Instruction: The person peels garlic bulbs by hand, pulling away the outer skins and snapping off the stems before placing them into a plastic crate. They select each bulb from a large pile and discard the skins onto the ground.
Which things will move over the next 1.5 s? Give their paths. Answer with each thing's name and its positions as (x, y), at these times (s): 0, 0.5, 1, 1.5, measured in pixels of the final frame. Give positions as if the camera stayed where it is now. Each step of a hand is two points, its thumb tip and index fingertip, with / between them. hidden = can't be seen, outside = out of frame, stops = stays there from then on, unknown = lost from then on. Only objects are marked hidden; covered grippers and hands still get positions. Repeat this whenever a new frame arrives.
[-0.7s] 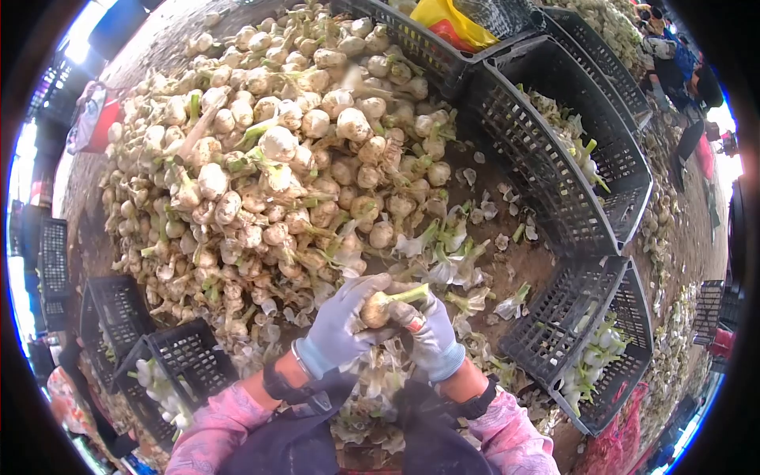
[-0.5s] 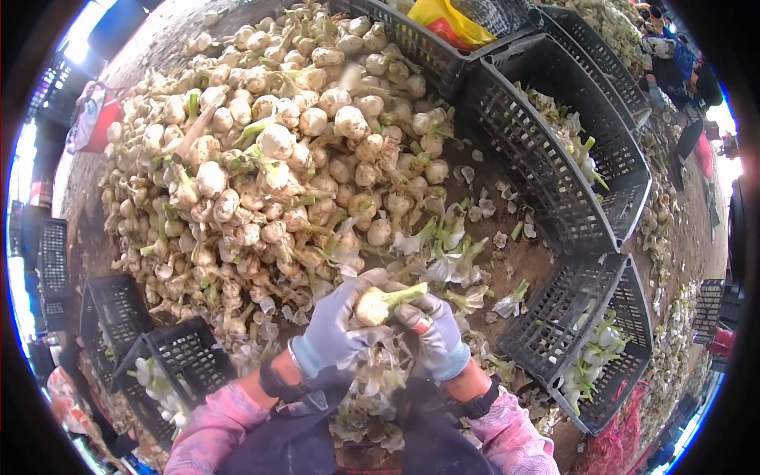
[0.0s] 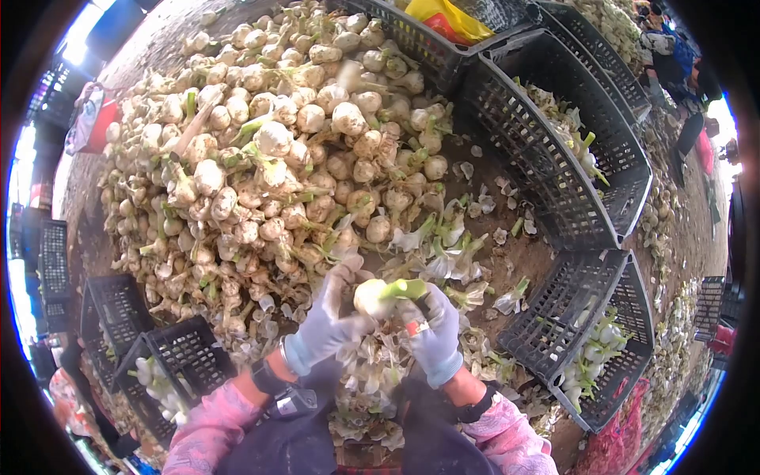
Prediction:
garlic bulb with green stem: (375, 297) (375, 325) (388, 321) (417, 308)
left hand: (377, 309)/(366, 267) (367, 352)/(377, 297) (374, 310)/(374, 293) (350, 299)/(352, 301)
right hand: (399, 305)/(398, 294) (422, 286)/(426, 265) (385, 346)/(398, 303) (445, 331)/(416, 278)

